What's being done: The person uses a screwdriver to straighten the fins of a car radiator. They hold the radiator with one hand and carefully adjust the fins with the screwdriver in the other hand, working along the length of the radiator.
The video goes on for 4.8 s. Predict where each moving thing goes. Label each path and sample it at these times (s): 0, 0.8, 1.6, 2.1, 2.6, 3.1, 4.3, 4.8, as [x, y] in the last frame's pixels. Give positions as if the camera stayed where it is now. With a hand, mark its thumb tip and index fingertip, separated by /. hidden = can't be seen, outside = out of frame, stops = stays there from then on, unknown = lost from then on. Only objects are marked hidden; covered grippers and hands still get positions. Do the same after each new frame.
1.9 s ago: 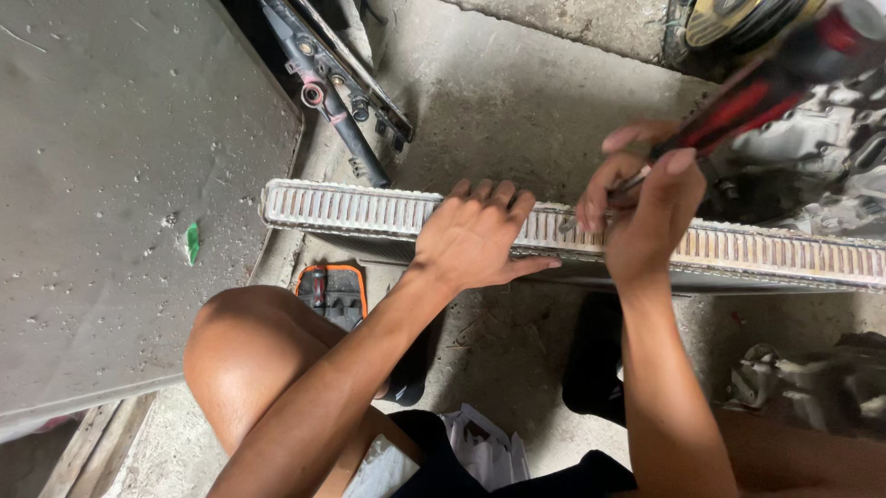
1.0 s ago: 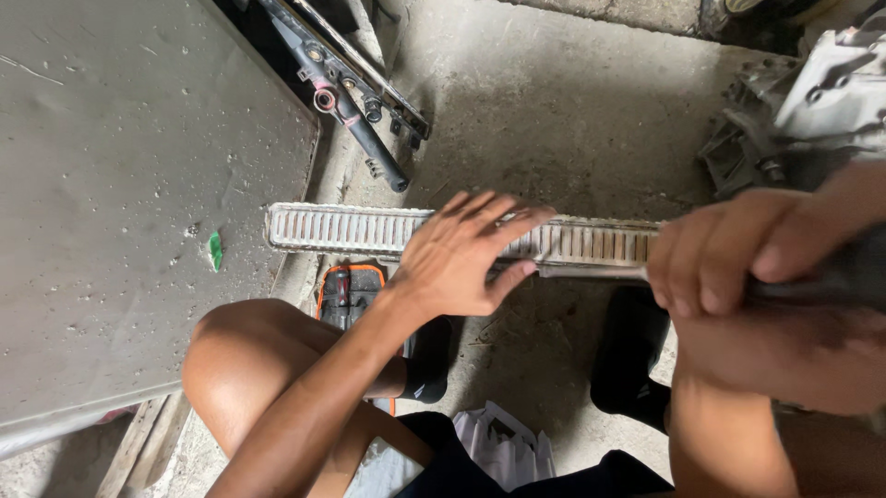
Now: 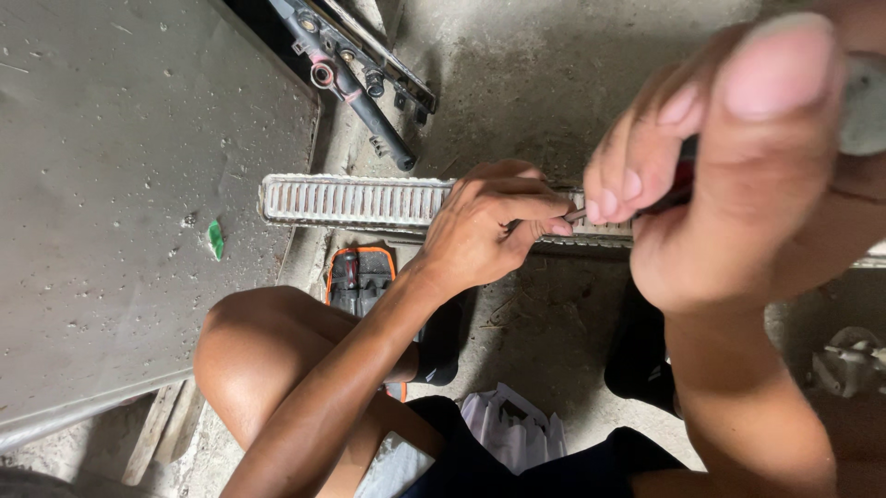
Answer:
red and black screwdriver: [674, 187] [733, 165] [714, 135] [694, 112] [519, 134] [406, 136] [435, 126] [630, 114]
car radiator core: [581, 217] [584, 222] [586, 226] [583, 229] [622, 234] [583, 228] [588, 220] [579, 223]
left hand: [552, 223]/[562, 222] [550, 218]/[567, 214] [543, 222]/[557, 219] [539, 220]/[556, 216] [496, 226]/[517, 221] [503, 220]/[521, 212] [511, 211]/[514, 201] [532, 193]/[553, 191]
right hand: [748, 69]/[668, 121] [849, 78]/[749, 166] [805, 16]/[683, 50] [768, 3]/[680, 116] [430, 118]/[477, 183] [343, 125]/[381, 168] [368, 103]/[423, 153] [682, 27]/[620, 128]

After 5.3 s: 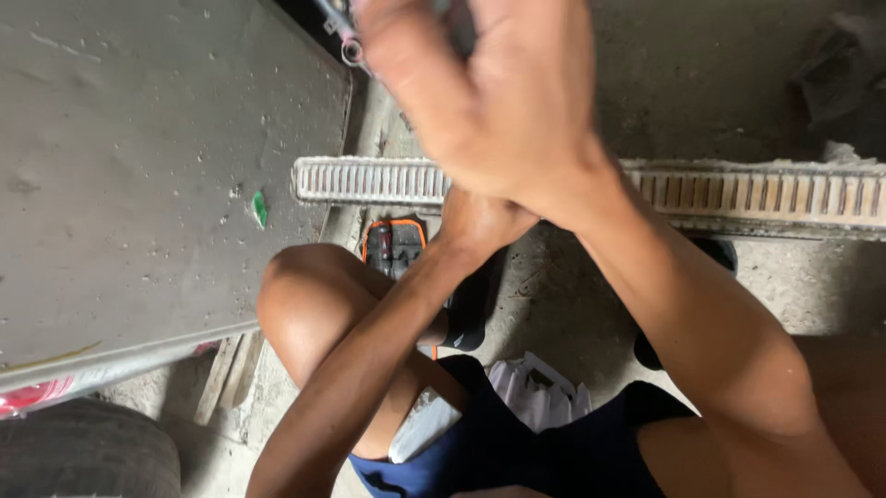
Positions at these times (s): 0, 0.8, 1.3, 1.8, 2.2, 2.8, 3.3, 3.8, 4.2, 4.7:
red and black screwdriver: [457, 28] [670, 55] [660, 67] [665, 55] [420, 107] [601, 43] [581, 48] [680, 59] [627, 92] [629, 72]
car radiator core: [637, 192] [613, 183] [608, 184] [603, 190] [604, 204] [603, 191] [591, 191] [596, 173] [596, 180] [572, 187]
left hand: [548, 189]/[534, 167] [556, 162]/[571, 156] [551, 176]/[571, 165] [547, 187]/[569, 176] [533, 214]/[541, 195] [561, 173]/[571, 173] [571, 172]/[584, 168] [565, 161]/[590, 155] [585, 164]/[602, 163] [571, 181]/[571, 172]
right hand: [404, 18]/[382, 31] outside/[659, 54] outside/[652, 80] outside/[648, 71] [356, 119]/[406, 161] outside/[569, 69] outside/[566, 75] outside/[659, 76] outside/[671, 65] [561, 65]/[587, 124]

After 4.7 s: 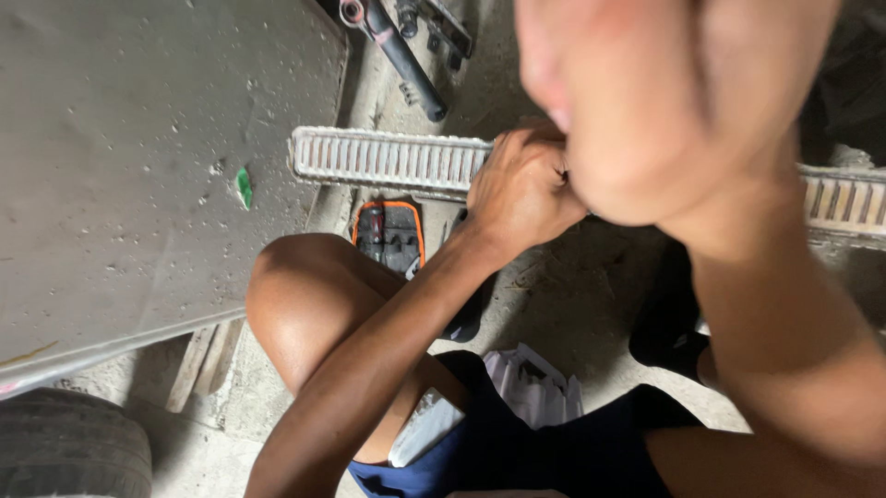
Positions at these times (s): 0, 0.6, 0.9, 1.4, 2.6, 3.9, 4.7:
red and black screwdriver: [705, 64] [722, 32] [721, 33] [697, 113] [755, 110] [778, 100] [750, 117]
car radiator core: [588, 180] [622, 178] [618, 183] [620, 173] [625, 167] [627, 161] [637, 157]
left hand: [588, 173]/[589, 164] [595, 160]/[632, 164] [590, 173]/[633, 165] [595, 162]/[634, 158] [598, 157]/[640, 163] [617, 153]/[622, 159] [632, 156]/[628, 161]
right hand: [635, 50]/[646, 121] outside/[706, 83] [726, 48]/[727, 116] [838, 10]/[797, 59] outside/[875, 92] outside/[859, 69] outside/[885, 78]

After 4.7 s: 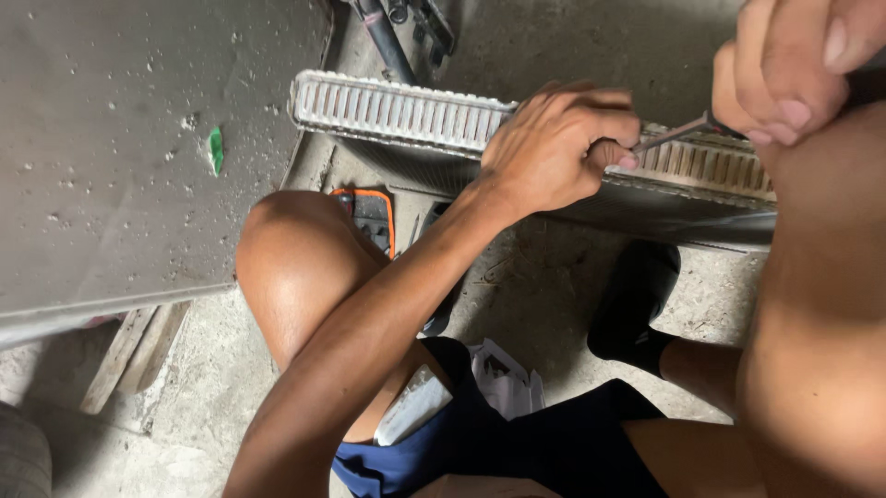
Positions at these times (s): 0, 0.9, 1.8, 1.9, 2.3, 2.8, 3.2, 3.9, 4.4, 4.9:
red and black screwdriver: [720, 122] [692, 132] [863, 286] [805, 318] [775, 291] [736, 170] [736, 206] [742, 223] [643, 340] [631, 395]
car radiator core: [616, 155] [607, 168] [650, 188] [652, 185] [641, 183] [631, 180] [627, 178] [625, 176] [648, 177] [644, 222]
left hand: [611, 154]/[609, 157] [586, 174]/[599, 175] [570, 215]/[572, 145] [572, 215]/[578, 137] [577, 215]/[571, 134] [588, 216]/[580, 129] [590, 209]/[586, 128] [592, 208]/[587, 128] [555, 201]/[601, 127] [569, 250]/[613, 175]
right hand: [848, 64]/[828, 96] [848, 56]/[778, 110] outside outside outside outside/[848, 213] outside/[879, 234] outside/[874, 284] [654, 399]/[678, 359] [611, 394]/[635, 365]

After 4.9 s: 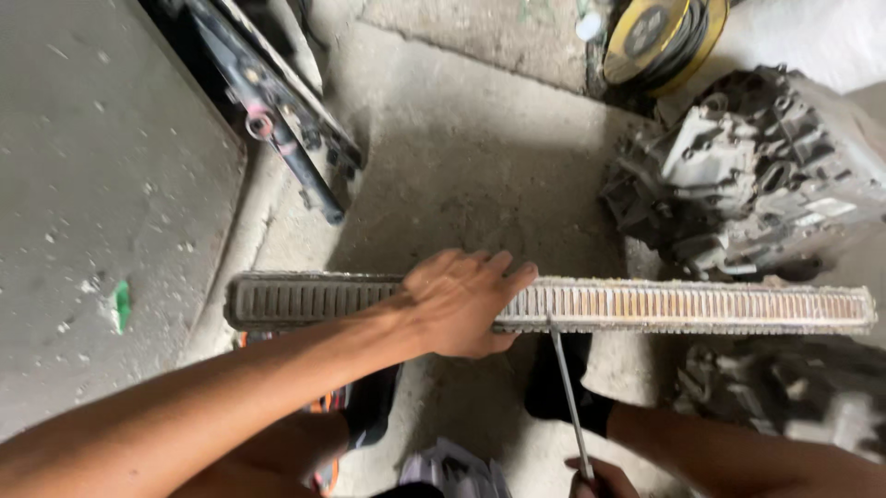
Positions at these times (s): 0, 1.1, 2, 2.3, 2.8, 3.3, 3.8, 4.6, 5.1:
red and black screwdriver: [584, 463] [565, 418] [556, 398] [544, 393] [537, 442] [542, 449] [542, 452] [538, 437] [545, 453]
left hand: [505, 340]/[526, 267] [515, 338]/[521, 275] [506, 322]/[511, 263] [496, 319]/[497, 260] [488, 325]/[489, 272] [496, 331]/[501, 271] [493, 334]/[497, 274] [488, 327]/[483, 276] [492, 331]/[490, 277]
right hand: [567, 468]/[579, 431] [551, 465]/[568, 393] [544, 447]/[559, 378] [536, 449]/[553, 379] [529, 450]/[539, 396] [533, 461]/[538, 406] [526, 460]/[534, 403] [523, 446]/[521, 431] [543, 461]/[539, 402]

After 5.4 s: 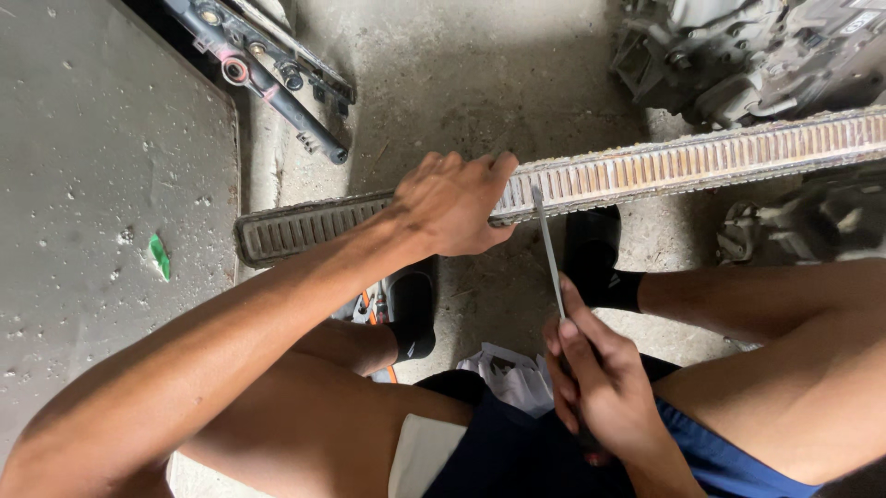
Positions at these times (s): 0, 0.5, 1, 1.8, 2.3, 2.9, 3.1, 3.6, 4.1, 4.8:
red and black screwdriver: [566, 325] [565, 317] [563, 326] [579, 318] [560, 296] [550, 297] [549, 301] [555, 292] [591, 338] [522, 347]
car radiator core: [570, 184] [566, 178] [569, 187] [577, 193] [575, 188] [571, 195] [571, 190] [570, 187] [569, 195] [555, 207]
left hand: [504, 228]/[493, 178] [502, 223]/[487, 177] [501, 233]/[491, 180] [517, 237]/[507, 185] [504, 238]/[492, 183] [487, 244]/[478, 189] [482, 239]/[471, 188] [484, 238]/[471, 188] [495, 243]/[482, 191] [496, 276]/[463, 180]
right hand: [568, 328]/[555, 276] [572, 319]/[554, 273] [557, 353]/[560, 289] [569, 340]/[573, 282] [560, 355]/[560, 276] [557, 365]/[549, 281] [565, 367]/[548, 279] [560, 350]/[550, 275] [574, 359]/[579, 310] [525, 354]/[515, 307]

